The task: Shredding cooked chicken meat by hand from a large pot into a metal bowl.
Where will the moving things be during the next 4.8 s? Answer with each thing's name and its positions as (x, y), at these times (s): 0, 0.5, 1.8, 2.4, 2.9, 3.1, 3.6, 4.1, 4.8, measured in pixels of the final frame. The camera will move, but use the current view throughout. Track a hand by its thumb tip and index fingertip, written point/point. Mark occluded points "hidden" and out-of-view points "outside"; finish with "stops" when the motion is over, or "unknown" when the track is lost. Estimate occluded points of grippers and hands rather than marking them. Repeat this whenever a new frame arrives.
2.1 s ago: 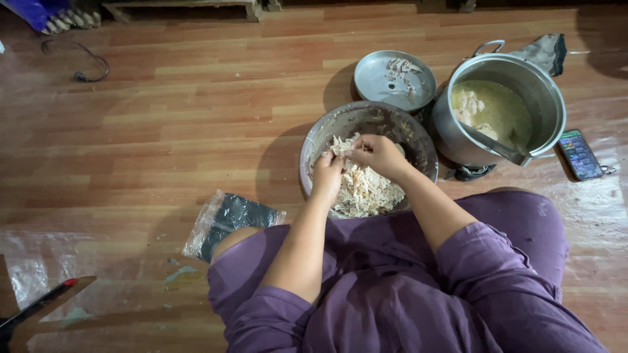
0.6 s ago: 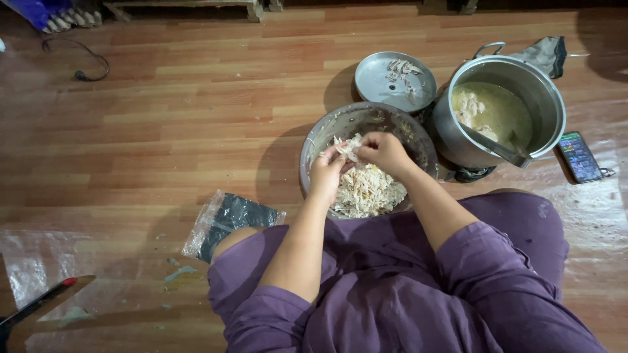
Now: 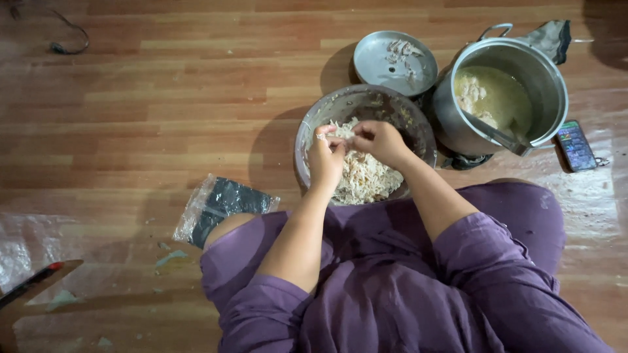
chunk of cooked white chicken: hidden hidden hidden (391, 149) (366, 139) (355, 133) (350, 142) (351, 133) (364, 137)
left hand: (343, 145)/(335, 130) (336, 147)/(338, 141) (347, 155)/(344, 151) (344, 157)/(344, 155) (360, 144)/(366, 157) (346, 141)/(353, 142) (353, 142)/(352, 148) (342, 137)/(345, 139) (363, 139)/(358, 146)
right hand: (353, 144)/(350, 138) (360, 145)/(364, 136) (384, 164)/(383, 158) (385, 157)/(383, 163) (365, 131)/(363, 134) (364, 130)/(362, 127) (366, 145)/(369, 144) (368, 138)/(368, 129) (380, 137)/(380, 137)

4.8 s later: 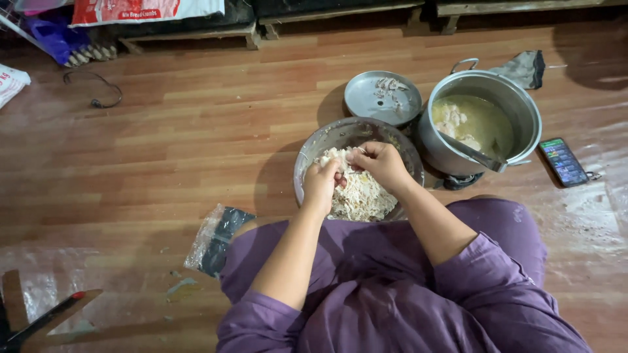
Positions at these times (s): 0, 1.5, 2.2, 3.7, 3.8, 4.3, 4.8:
chunk of cooked white chicken: (339, 159) (323, 167) (325, 168) (320, 170) stops
left hand: (339, 161)/(336, 167) (323, 171)/(326, 175) (336, 169)/(336, 170) stops
right hand: (352, 158)/(352, 158) (356, 150)/(348, 143) (343, 163)/(344, 161) (359, 152)/(353, 151) (349, 157)/(345, 153) (346, 161)/(342, 159) (343, 169)/(341, 162)

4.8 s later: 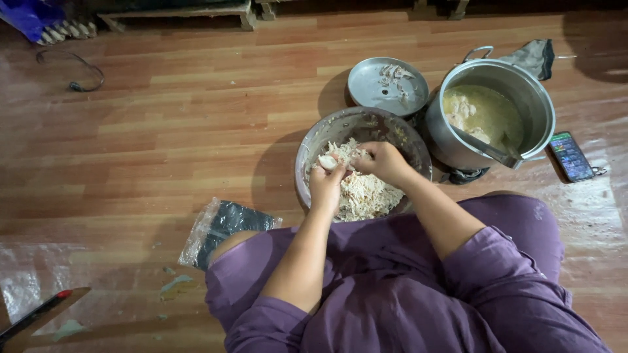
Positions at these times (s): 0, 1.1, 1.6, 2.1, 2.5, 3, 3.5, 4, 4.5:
right hand: (357, 165)/(354, 157) (353, 155)/(356, 159) (352, 159)/(351, 158) (361, 145)/(356, 150) (365, 145)/(366, 139) (355, 148)/(356, 144) (347, 164)/(348, 158) stops

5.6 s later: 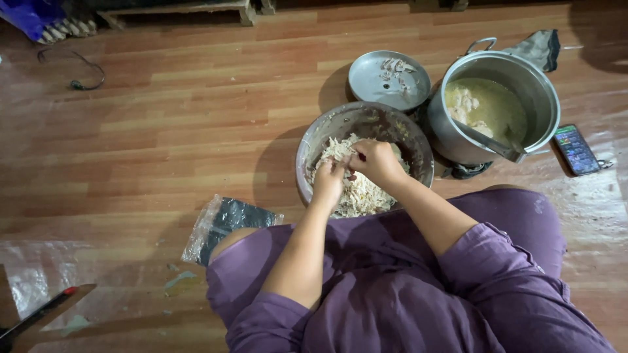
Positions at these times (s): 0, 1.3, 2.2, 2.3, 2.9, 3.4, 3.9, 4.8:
left hand: (347, 161)/(346, 165) (340, 166)/(336, 157) (346, 162)/(341, 157) (343, 164)/(340, 160) (337, 164)/(339, 160) (341, 162)/(342, 163) (340, 163)/(336, 153) (334, 162)/(336, 159)
right hand: (352, 160)/(356, 157) (349, 157)/(349, 151) (359, 147)/(357, 147) (367, 138)/(363, 140) (356, 156)/(353, 155) (351, 155)/(353, 159) (351, 159)/(351, 160) (359, 149)/(356, 154)

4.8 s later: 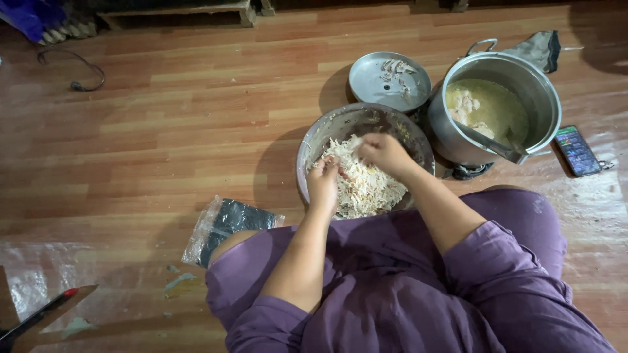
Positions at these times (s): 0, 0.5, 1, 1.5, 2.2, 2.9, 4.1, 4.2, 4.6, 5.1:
chunk of cooked white chicken: (333, 162) (344, 162) (342, 160) (346, 155) (344, 157) (343, 161) (340, 160) stops
left hand: (335, 163)/(337, 161) (334, 165)/(338, 160) (337, 167)/(332, 145) (342, 160)/(342, 159) (344, 162)/(340, 159) (345, 159)/(338, 158) (342, 162)/(327, 155) (340, 161)/(326, 154) (341, 161)/(327, 152) (338, 161)/(335, 152)
right hand: (360, 151)/(357, 156) (359, 154)/(356, 151) (347, 174)/(350, 163) (351, 154)/(350, 156) (351, 160)/(351, 158) (359, 150)/(359, 151) (357, 151)/(355, 149) (364, 144)/(363, 143) (364, 144)/(360, 143) (348, 161)/(349, 159)

